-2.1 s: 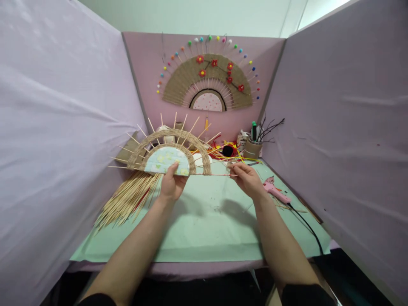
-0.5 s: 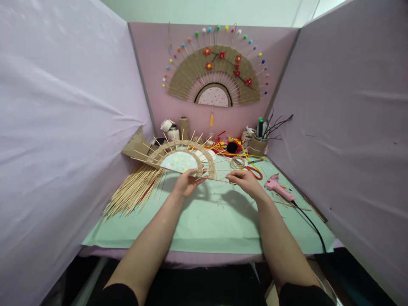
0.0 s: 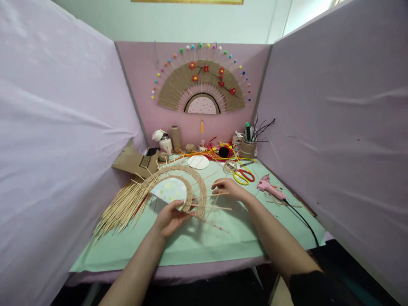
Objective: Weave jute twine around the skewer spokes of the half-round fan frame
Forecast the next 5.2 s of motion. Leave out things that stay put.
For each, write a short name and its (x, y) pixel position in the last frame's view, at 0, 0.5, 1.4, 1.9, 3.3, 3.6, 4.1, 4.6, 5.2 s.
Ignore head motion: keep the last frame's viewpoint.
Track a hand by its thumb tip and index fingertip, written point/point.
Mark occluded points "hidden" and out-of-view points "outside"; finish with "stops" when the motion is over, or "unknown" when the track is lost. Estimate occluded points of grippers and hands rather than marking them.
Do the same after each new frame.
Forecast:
half-round skewer fan frame: (177, 184) (177, 198) (171, 195) (172, 190) (183, 169) (179, 169) (178, 168) stops
jute twine strand: (214, 194) (228, 166) hidden hidden (218, 212) (219, 212) (220, 212) (223, 197) (224, 188)
left hand: (185, 202)/(191, 197) (171, 222)/(182, 213) (170, 216)/(179, 207) (171, 208)/(180, 197) (195, 185)/(200, 180) (195, 188)/(203, 182) (194, 192)/(204, 182) (193, 192)/(201, 184) (192, 189)/(203, 180)
right hand: (214, 190)/(213, 189) (224, 138)/(229, 143) unknown

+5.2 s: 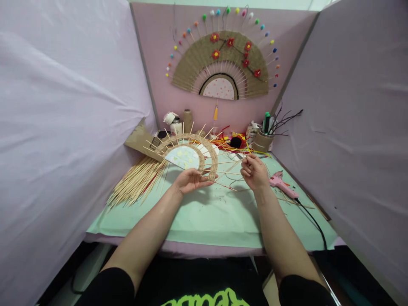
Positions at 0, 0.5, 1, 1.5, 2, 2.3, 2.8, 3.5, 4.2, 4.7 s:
half-round skewer fan frame: (186, 151) (190, 151) (195, 152) (197, 153) (195, 151) (194, 150) (201, 153) (202, 158) (198, 156) (195, 158)
jute twine strand: (233, 178) (230, 179) (229, 178) (231, 178) (231, 174) (232, 170) (236, 179) (235, 176) (230, 173) (229, 171)
left hand: (200, 175)/(212, 168) (201, 178)/(214, 171) (201, 181)/(215, 168) (200, 181)/(213, 169) (198, 180)/(210, 169) (197, 179)/(209, 168) (199, 187)/(214, 176) (197, 168)/(205, 161) (195, 165)/(197, 156) (188, 162)/(192, 156)
right hand: (246, 158)/(248, 156) (238, 161)/(239, 157) (233, 163)/(235, 158) (241, 160)/(243, 156) (245, 159)/(247, 155) (250, 157)/(252, 153) (239, 160)/(240, 156) (237, 161)/(237, 157) (242, 159)/(243, 155) (244, 159)/(245, 156)

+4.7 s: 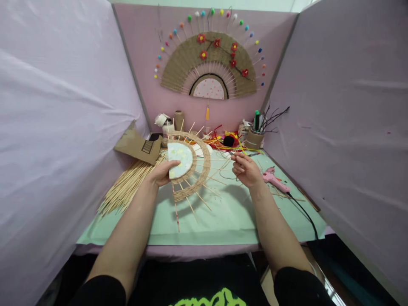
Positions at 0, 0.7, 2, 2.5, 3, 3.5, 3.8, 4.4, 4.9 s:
half-round skewer fan frame: (189, 159) (186, 167) (186, 168) (190, 174) (196, 178) (196, 183) (197, 185) (202, 193) (201, 190)
jute twine strand: (222, 171) (219, 173) (219, 172) (222, 171) (227, 170) (228, 169) (228, 166) (232, 170) (235, 165)
left hand: (181, 164)/(185, 157) (173, 167)/(180, 164) (174, 172)/(181, 168) (178, 177)/(184, 172) (182, 181)/(190, 177) (184, 184)/(192, 175) (186, 185)/(193, 177) (190, 193)/(198, 185) (185, 191)/(197, 181)
right hand: (236, 158)/(237, 154) (230, 164)/(230, 159) (229, 160)/(235, 150) (232, 160)/(233, 160) (230, 161)/(228, 162) (228, 162)/(234, 167) (234, 162)/(239, 165) (240, 165)/(245, 166) (240, 162)/(239, 162)

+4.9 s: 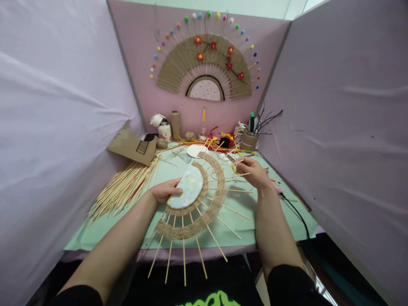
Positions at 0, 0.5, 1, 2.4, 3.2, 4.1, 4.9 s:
half-round skewer fan frame: (196, 192) (182, 192) (186, 201) (192, 198) (195, 200) (198, 202) (195, 206)
jute twine strand: (230, 167) (211, 166) (214, 167) (208, 158) (205, 157) (207, 152) (201, 159)
left hand: (181, 193)/(193, 184) (167, 192)/(179, 179) (173, 201)/(184, 187) (185, 170)/(192, 173) (193, 160)/(197, 157) (196, 163)/(200, 160) (193, 163)/(198, 165)
right hand: (236, 164)/(234, 164) (204, 156)/(211, 157) (213, 159)/(221, 157) (191, 152)/(194, 157) (199, 152)/(200, 151) (210, 133)/(209, 136) (201, 145)/(187, 158)

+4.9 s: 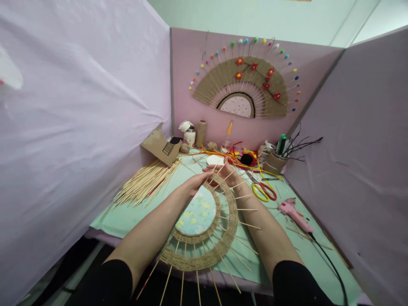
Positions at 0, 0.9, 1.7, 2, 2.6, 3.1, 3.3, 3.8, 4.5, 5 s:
half-round skewer fan frame: (209, 218) (205, 215) (207, 217) (206, 217) (202, 212) (199, 214) stops
jute twine strand: (223, 170) hidden (218, 165) (218, 165) (226, 186) (231, 198) (229, 197) (227, 184) (233, 188) (231, 200)
left hand: (214, 172)/(219, 176) (207, 168)/(207, 169) (211, 171)/(210, 175) (209, 170)/(208, 174) (202, 165)/(203, 168) (203, 165)/(208, 168) (205, 169)/(208, 168) (203, 172)/(207, 169) (203, 174)/(208, 167) (200, 181)/(213, 165)

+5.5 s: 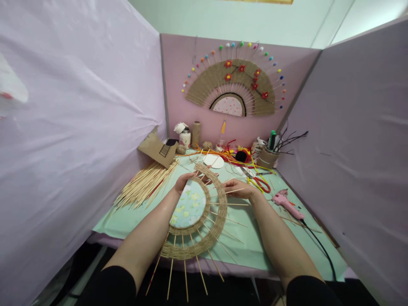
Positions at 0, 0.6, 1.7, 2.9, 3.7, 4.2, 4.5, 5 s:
half-round skewer fan frame: (200, 209) (198, 201) hidden (206, 187) (199, 169) (198, 167) stops
jute twine strand: (229, 193) (231, 189) (218, 185) (232, 187) (232, 182) stops

